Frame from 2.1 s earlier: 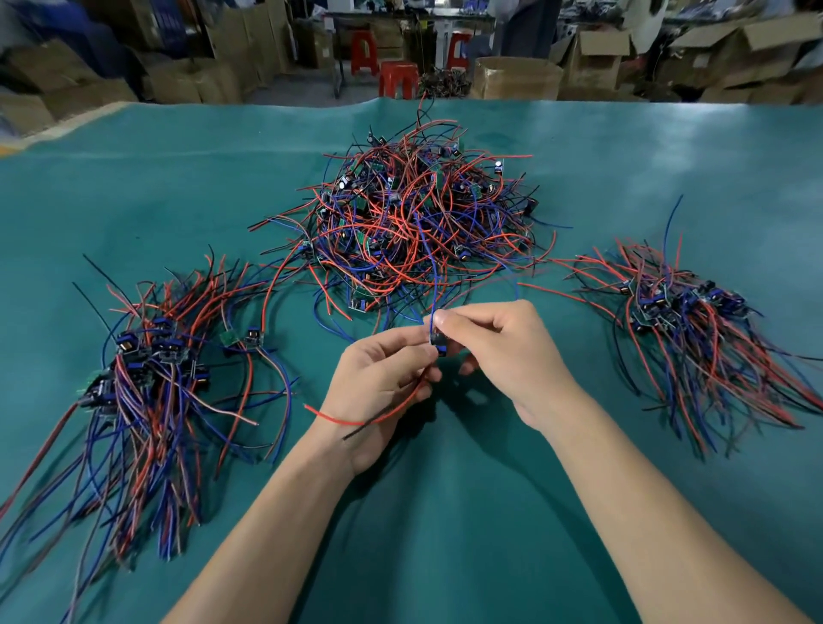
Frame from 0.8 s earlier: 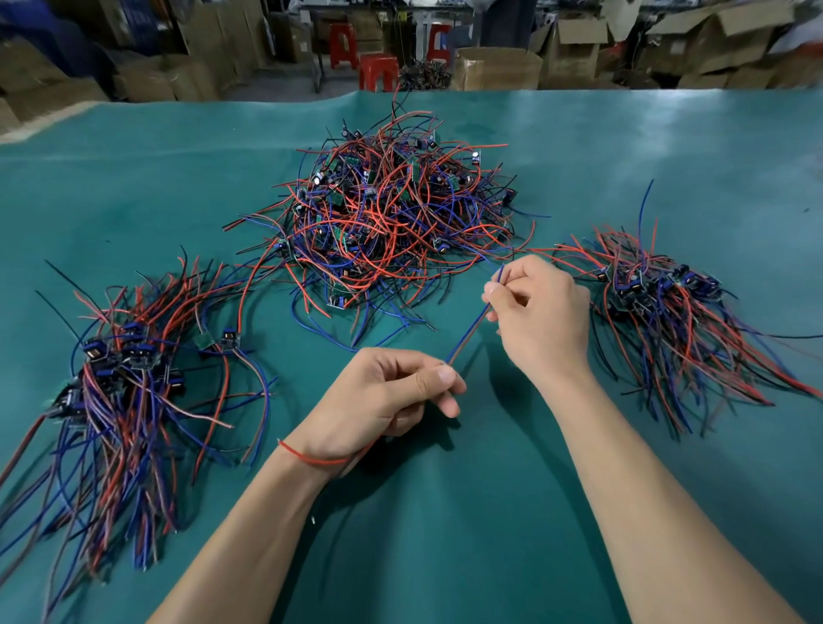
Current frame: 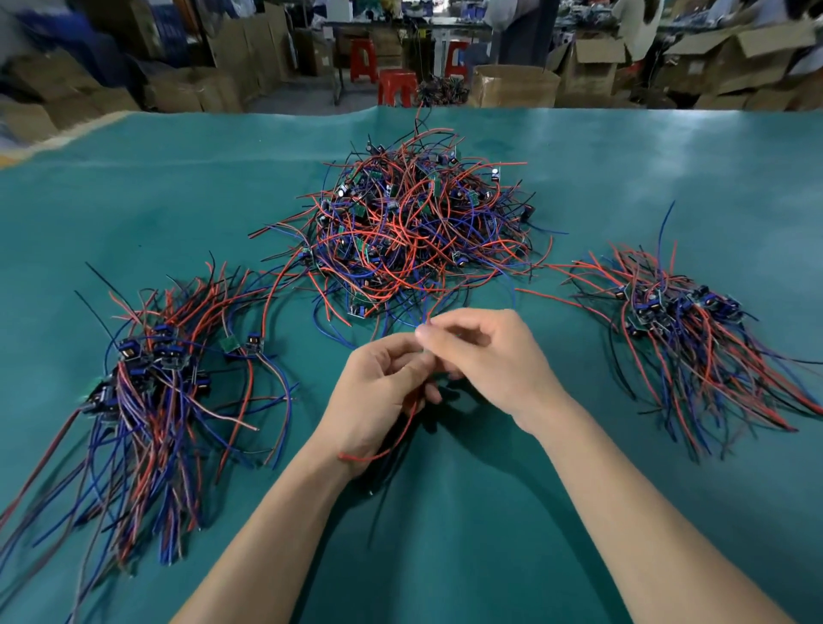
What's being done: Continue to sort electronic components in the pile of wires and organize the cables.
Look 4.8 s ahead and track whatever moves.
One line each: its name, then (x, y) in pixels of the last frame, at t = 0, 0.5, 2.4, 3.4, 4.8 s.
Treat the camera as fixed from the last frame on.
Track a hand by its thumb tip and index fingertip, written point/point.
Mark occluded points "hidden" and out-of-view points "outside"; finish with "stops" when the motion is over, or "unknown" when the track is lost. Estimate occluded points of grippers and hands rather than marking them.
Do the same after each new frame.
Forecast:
small circuit board with red, blue and black wires: (428, 352) (459, 316) hidden hidden hidden
left hand: (430, 359)/(442, 352) (455, 356)/(470, 382) (431, 376)/(432, 385) (429, 331)/(454, 339) (450, 352)/(450, 371)
right hand: (419, 331)/(418, 339) (445, 329)/(448, 322) (363, 309)/(351, 301) (435, 335)/(437, 323) (443, 334)/(447, 344)

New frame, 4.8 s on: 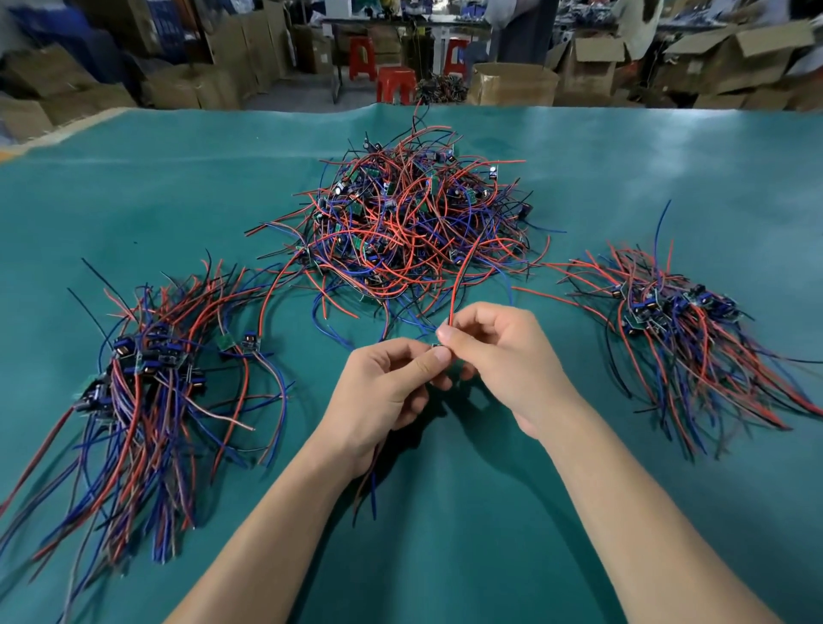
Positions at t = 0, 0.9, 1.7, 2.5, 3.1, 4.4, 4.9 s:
small circuit board with red, blue and black wires: (445, 350) (466, 375) (453, 326) (553, 252) (177, 347) (227, 359) (227, 359)
left hand: (445, 350)/(445, 369) (473, 384)/(463, 401) (450, 362)/(460, 378) (478, 417)/(490, 425) (412, 399)/(429, 371) (429, 353)/(425, 325) (434, 360)/(424, 308)
right hand: (439, 332)/(443, 342) (567, 280)/(553, 297) (438, 350)/(453, 329) (554, 242)/(570, 249) (163, 283)/(210, 290) (457, 344)/(465, 348) (441, 350)/(440, 339)

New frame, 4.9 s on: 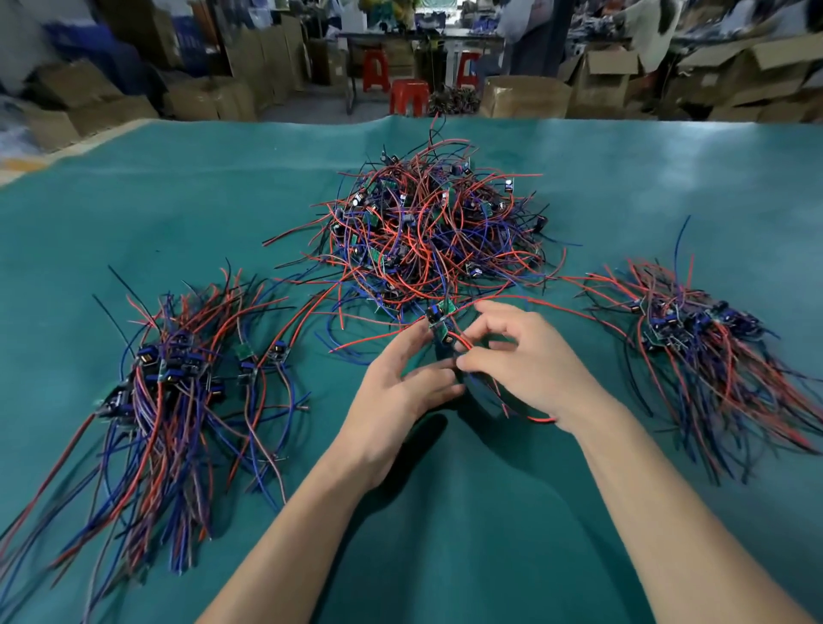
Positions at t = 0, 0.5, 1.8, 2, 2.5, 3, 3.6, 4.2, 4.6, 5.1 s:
small circuit board with red, blue and black wires: (450, 337) (445, 342) (484, 328) (570, 302) (463, 359) (449, 378) (461, 396) (448, 346) (450, 342) (522, 309)
left hand: (452, 375)/(441, 322) (445, 352)/(451, 335) (461, 395)/(461, 344) (446, 365)/(455, 334) (465, 362)/(470, 381) (458, 362)/(452, 388) (476, 389)/(452, 411) (447, 360)/(467, 345) (451, 360)/(468, 375) (477, 399)/(485, 411)
right hand: (458, 364)/(457, 352) (446, 360)/(443, 338) (485, 303)/(480, 304) (578, 269)/(562, 265) (461, 348)/(454, 348) (447, 333)/(455, 338) (534, 291)/(536, 292) (486, 302)/(475, 310) (440, 354)/(446, 345) (518, 294)/(523, 300)

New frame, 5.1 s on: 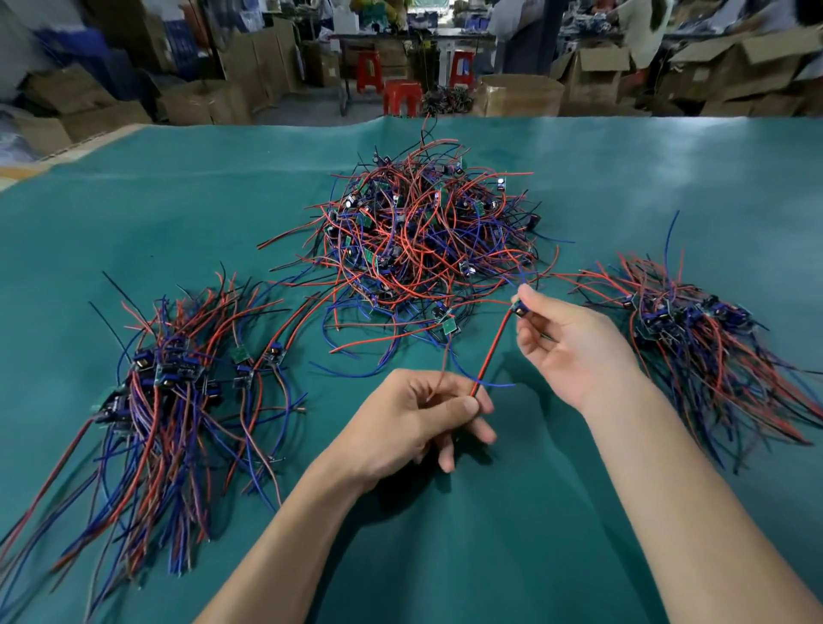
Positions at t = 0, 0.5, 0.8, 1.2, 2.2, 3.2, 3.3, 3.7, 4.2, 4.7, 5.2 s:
small circuit board with red, blue and black wires: (519, 308) (464, 145) (163, 302) hidden hidden hidden hidden hidden hidden hidden hidden
small circuit board with red, blue and black wires: (447, 325) (447, 325) (447, 325) (449, 332) (502, 324) (455, 367) (458, 370) (464, 387) (477, 393) (443, 364) (461, 348)
left hand: (476, 398)/(484, 410) (458, 406)/(478, 410) (441, 427)/(449, 399) (424, 393)/(445, 378) (445, 360)/(462, 358) (459, 360)/(470, 392) (460, 360)/(472, 396) (471, 380)/(473, 417) (486, 388)/(489, 425) (450, 383)/(471, 380) (452, 364)/(468, 381)
right hand: (516, 292)/(520, 298) (453, 114)/(455, 117) (143, 253)/(198, 284) (476, 340)/(440, 330) (493, 309)/(484, 313) (444, 353)/(450, 362) (444, 351)/(451, 360) (500, 317)/(502, 323) (549, 306)/(550, 306) (447, 355)/(444, 356) (454, 355)/(457, 352)

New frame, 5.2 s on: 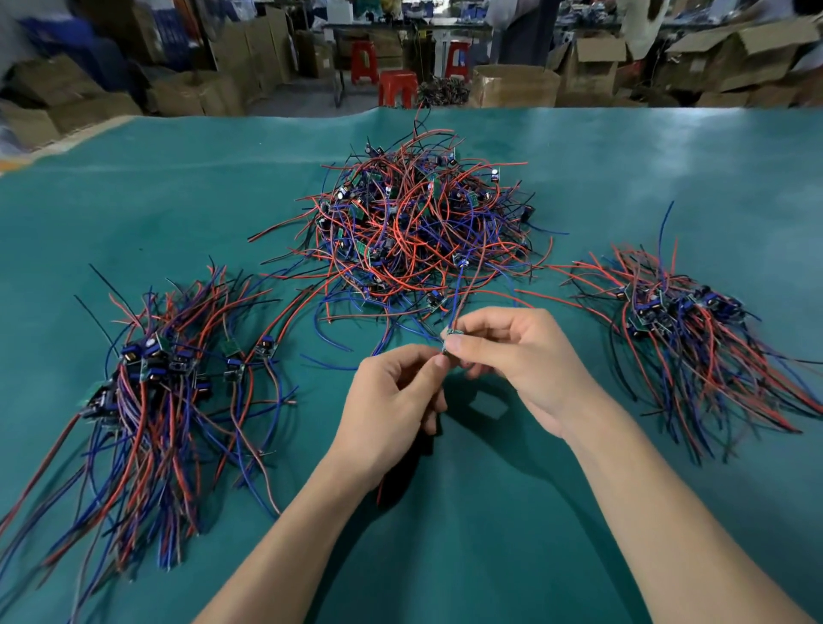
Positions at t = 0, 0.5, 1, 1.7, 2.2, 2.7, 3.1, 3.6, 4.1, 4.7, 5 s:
small circuit board with red, blue and black wires: (450, 340) (464, 322) (529, 289) (147, 242) (183, 329) stops
small circuit board with red, blue and black wires: (435, 300) (435, 300) (435, 300) (435, 300) (432, 297) (507, 264) (439, 339) (445, 349) (447, 358) (442, 361) (455, 380)
left hand: (441, 356)/(457, 373) (450, 360)/(463, 389) (460, 372)/(477, 391) (444, 404)/(440, 380) (435, 377)/(452, 371) (431, 364)/(451, 363) (437, 347)/(453, 368) (450, 353)/(460, 379) (448, 344)/(455, 370) (443, 347)/(450, 364) (457, 367)/(456, 385)
right hand: (443, 347)/(447, 344) (470, 317)/(462, 320) (533, 283)/(534, 282) (144, 227)/(178, 262) (426, 302)/(423, 298) (503, 279)/(509, 251) (450, 355)/(447, 325) (441, 333)/(435, 334) (444, 334)/(438, 333) (444, 337)/(439, 341) (469, 322)/(471, 338)

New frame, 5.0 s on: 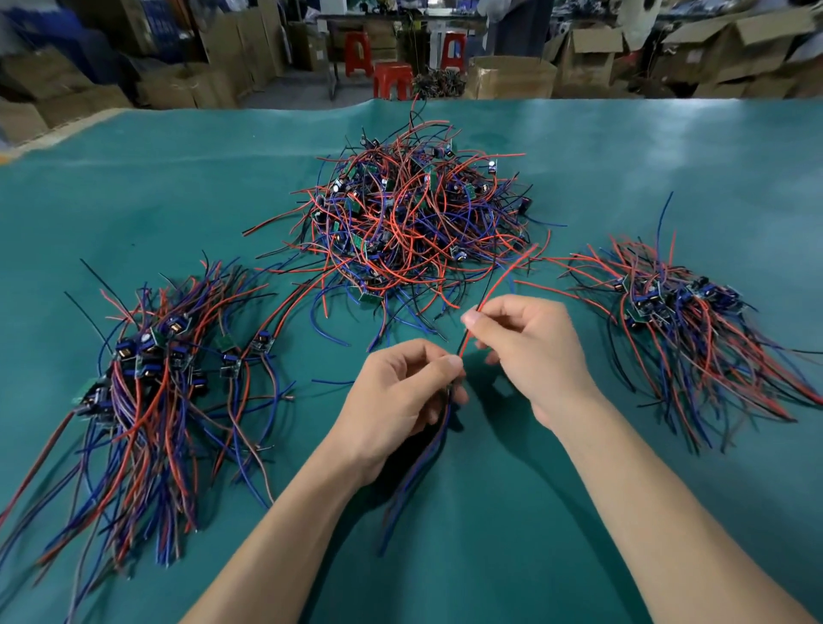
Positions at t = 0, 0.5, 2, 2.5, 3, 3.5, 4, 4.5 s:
small circuit board with red, blue and black wires: (454, 373) (472, 392) (533, 283) (136, 195) hidden hidden hidden hidden
small circuit board with red, blue and black wires: (368, 297) (368, 297) (368, 297) (395, 281) (425, 264) (458, 244) (541, 273) (440, 339)
left hand: (456, 360)/(455, 379) (474, 387)/(468, 409) (474, 383)/(490, 398) (457, 394)/(469, 381) (437, 393)/(456, 395) (443, 369)/(454, 358) (433, 351)/(444, 338) (449, 345)/(463, 362)
right hand: (467, 316)/(469, 331) (531, 283)/(526, 295) (537, 277)/(546, 284) (174, 213)/(218, 239) (356, 291)/(357, 272) (457, 260)/(471, 227) (540, 270)/(532, 246) (435, 328)/(420, 316)

